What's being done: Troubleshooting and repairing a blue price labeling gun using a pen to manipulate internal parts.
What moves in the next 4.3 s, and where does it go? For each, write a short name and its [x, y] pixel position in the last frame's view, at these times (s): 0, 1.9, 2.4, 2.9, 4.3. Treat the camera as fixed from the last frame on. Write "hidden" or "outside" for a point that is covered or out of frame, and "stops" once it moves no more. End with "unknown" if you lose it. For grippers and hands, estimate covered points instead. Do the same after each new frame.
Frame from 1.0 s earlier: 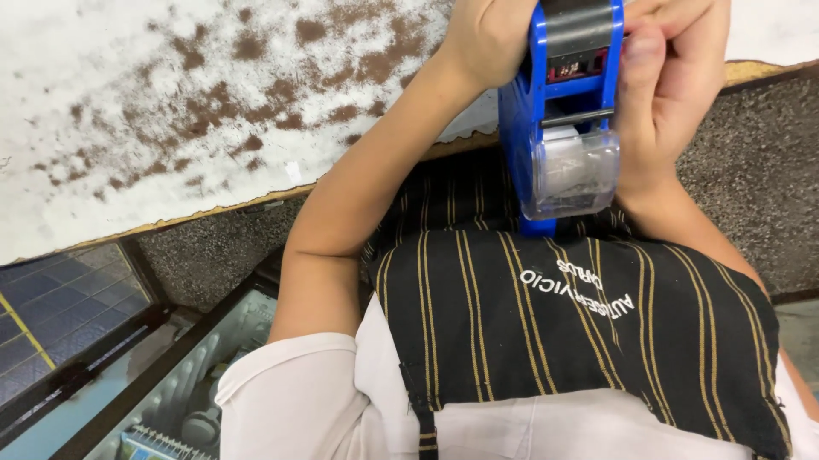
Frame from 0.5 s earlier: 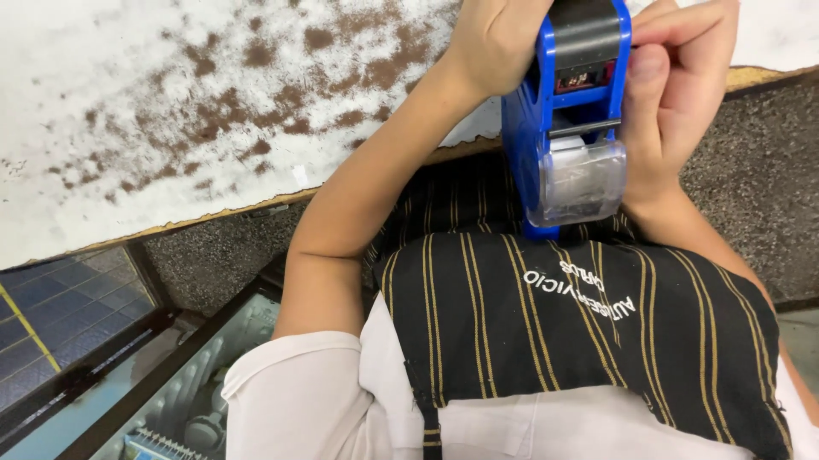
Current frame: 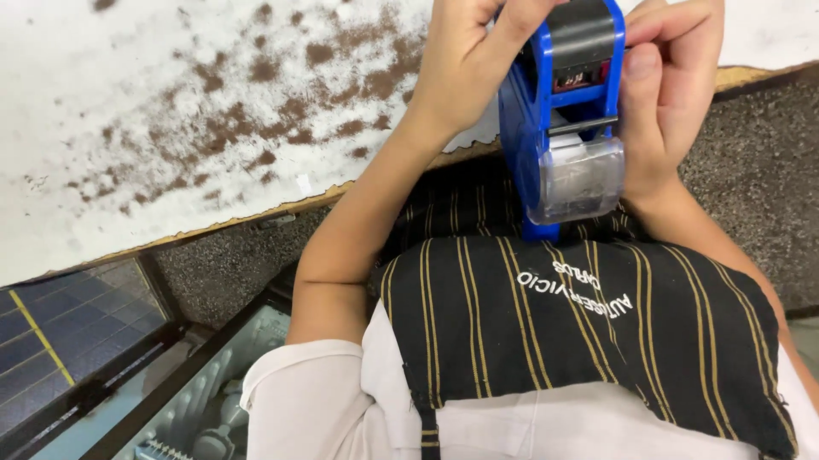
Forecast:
blue price labeling gun: [569, 109] outside outside [695, 350] outside

